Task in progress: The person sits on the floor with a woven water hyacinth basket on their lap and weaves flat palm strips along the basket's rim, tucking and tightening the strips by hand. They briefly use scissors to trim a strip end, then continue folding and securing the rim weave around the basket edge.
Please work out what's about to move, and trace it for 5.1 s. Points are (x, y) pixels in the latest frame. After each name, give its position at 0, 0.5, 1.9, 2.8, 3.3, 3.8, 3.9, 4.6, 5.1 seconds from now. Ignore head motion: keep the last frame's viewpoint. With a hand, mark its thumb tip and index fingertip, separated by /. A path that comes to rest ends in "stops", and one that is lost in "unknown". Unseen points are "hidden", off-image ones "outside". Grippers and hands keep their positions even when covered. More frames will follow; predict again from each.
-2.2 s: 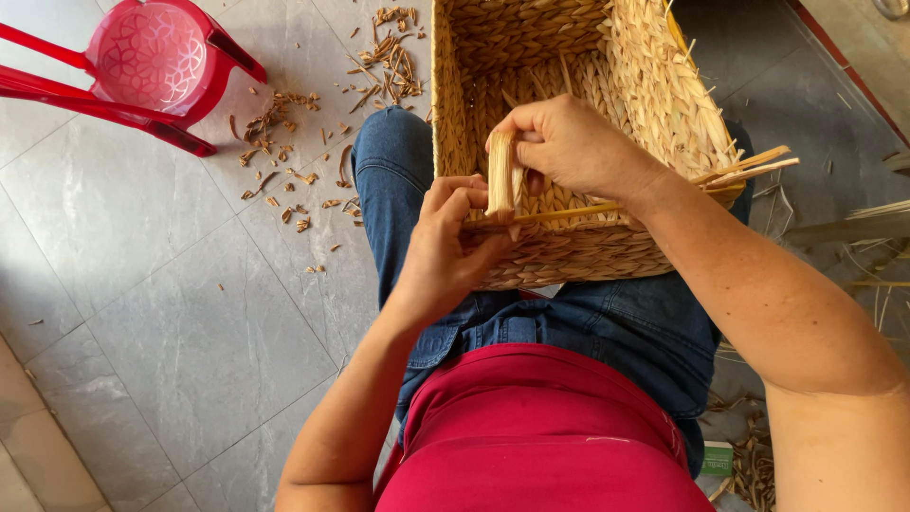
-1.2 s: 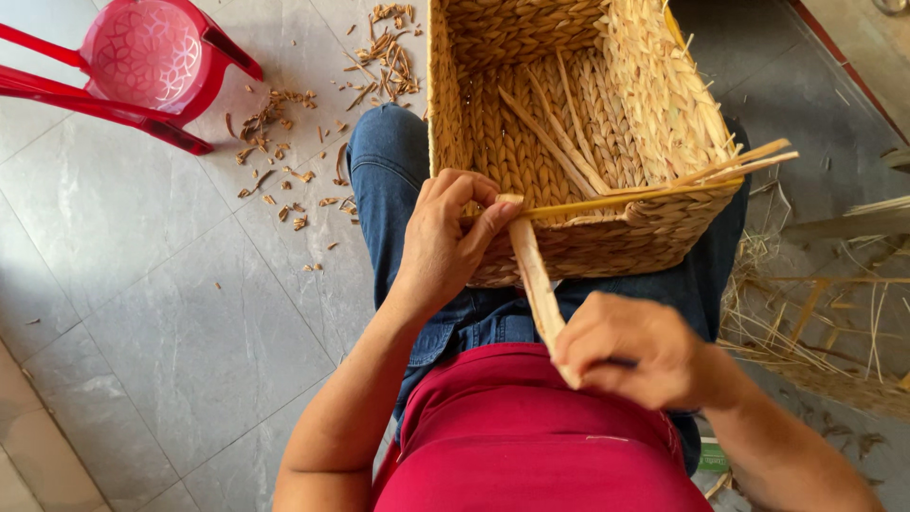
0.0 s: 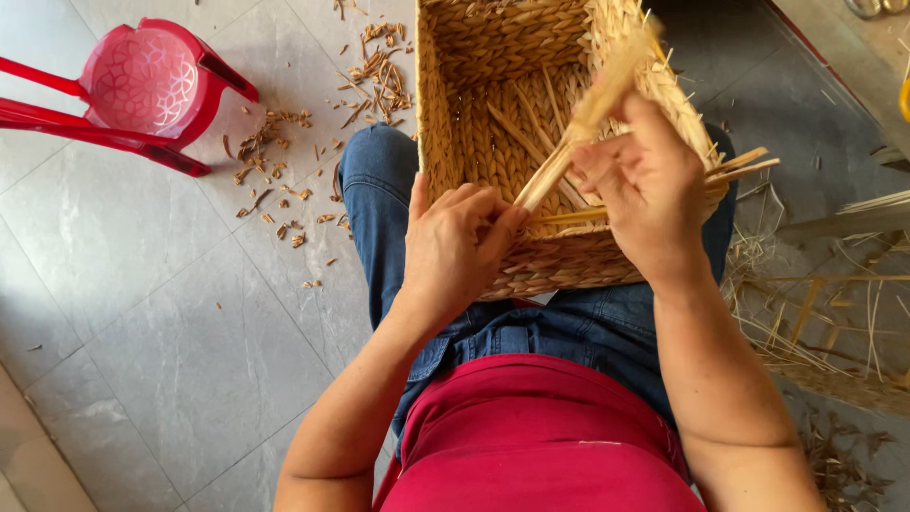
wide flat pale weaving strip: (580, 131) hidden (592, 146) (576, 247) (597, 239) (598, 183) (597, 191) (590, 246) (623, 217)
left hand: (520, 213)/(507, 218) (520, 228)/(514, 221) (554, 203)/(536, 205) (551, 243)/(563, 210) (559, 240)/(556, 225) (575, 228)/(579, 201) (577, 226)/(577, 207) (562, 237)/(571, 213) (565, 249)/(584, 222)
right hand: (595, 151)/(584, 141) (554, 255)/(559, 205) (581, 237)/(580, 202) (583, 258)/(587, 246) (628, 235)/(612, 248) (701, 207)/(644, 200) (662, 220)/(624, 217) (600, 265)/(616, 253) (660, 221)/(622, 224)

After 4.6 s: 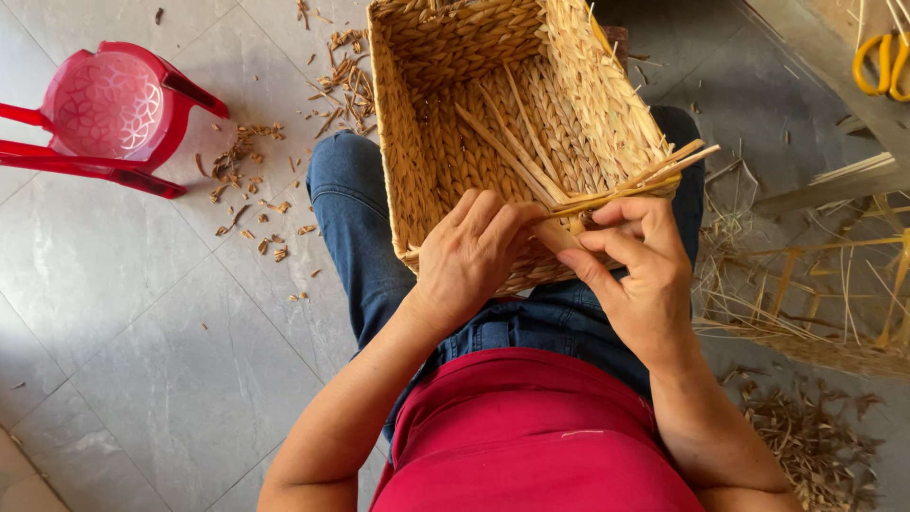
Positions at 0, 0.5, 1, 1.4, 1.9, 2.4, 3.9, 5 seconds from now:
wide flat pale weaving strip: (559, 239) (588, 208) (573, 223) (563, 233) (579, 234) (581, 256) (580, 199) (580, 186)
left hand: (531, 232)/(537, 208) (534, 243)/(549, 216) (559, 216)/(554, 208) (541, 235)/(550, 215) (553, 230)/(555, 209) (541, 242)/(561, 223) (566, 217)/(567, 199) (567, 212)/(558, 204)
right hand: (569, 256)/(584, 243) (625, 209)/(590, 214) (598, 234)/(591, 215) (572, 240)/(581, 228) (592, 236)/(607, 214) (595, 233)/(598, 217) (590, 154)/(588, 139) (587, 182)/(594, 179)

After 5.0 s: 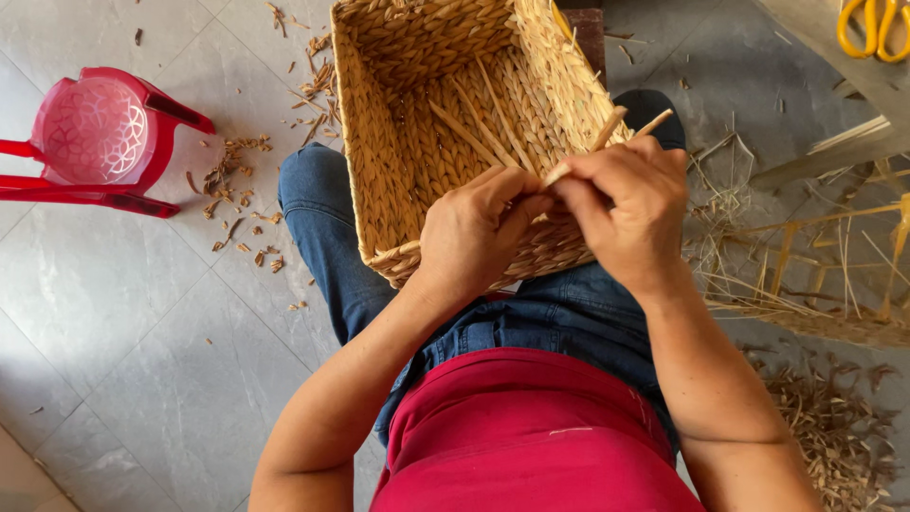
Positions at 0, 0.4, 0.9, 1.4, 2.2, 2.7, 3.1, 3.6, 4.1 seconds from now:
woven water hyacinth basket: (478, 137) (476, 136) (468, 148) (464, 158) stops
wide flat pale weaving strip: (556, 175) (557, 211) hidden hidden hidden hidden hidden hidden hidden
left hand: (545, 202)/(536, 195) (555, 229)/(547, 223) (535, 244)/(526, 242) (546, 259)/(523, 243) (540, 248)/(539, 245) (533, 262)/(542, 245) (526, 261)/(543, 243) (521, 266)/(539, 243) (484, 258)/(494, 236)
right hand: (562, 170)/(569, 167) (591, 222)/(593, 214) (558, 232)/(540, 217) (545, 239)/(540, 229) (568, 264)/(557, 244) (552, 263)/(560, 251) (556, 257)/(558, 255) (551, 248)/(563, 240) (550, 243)/(562, 243)

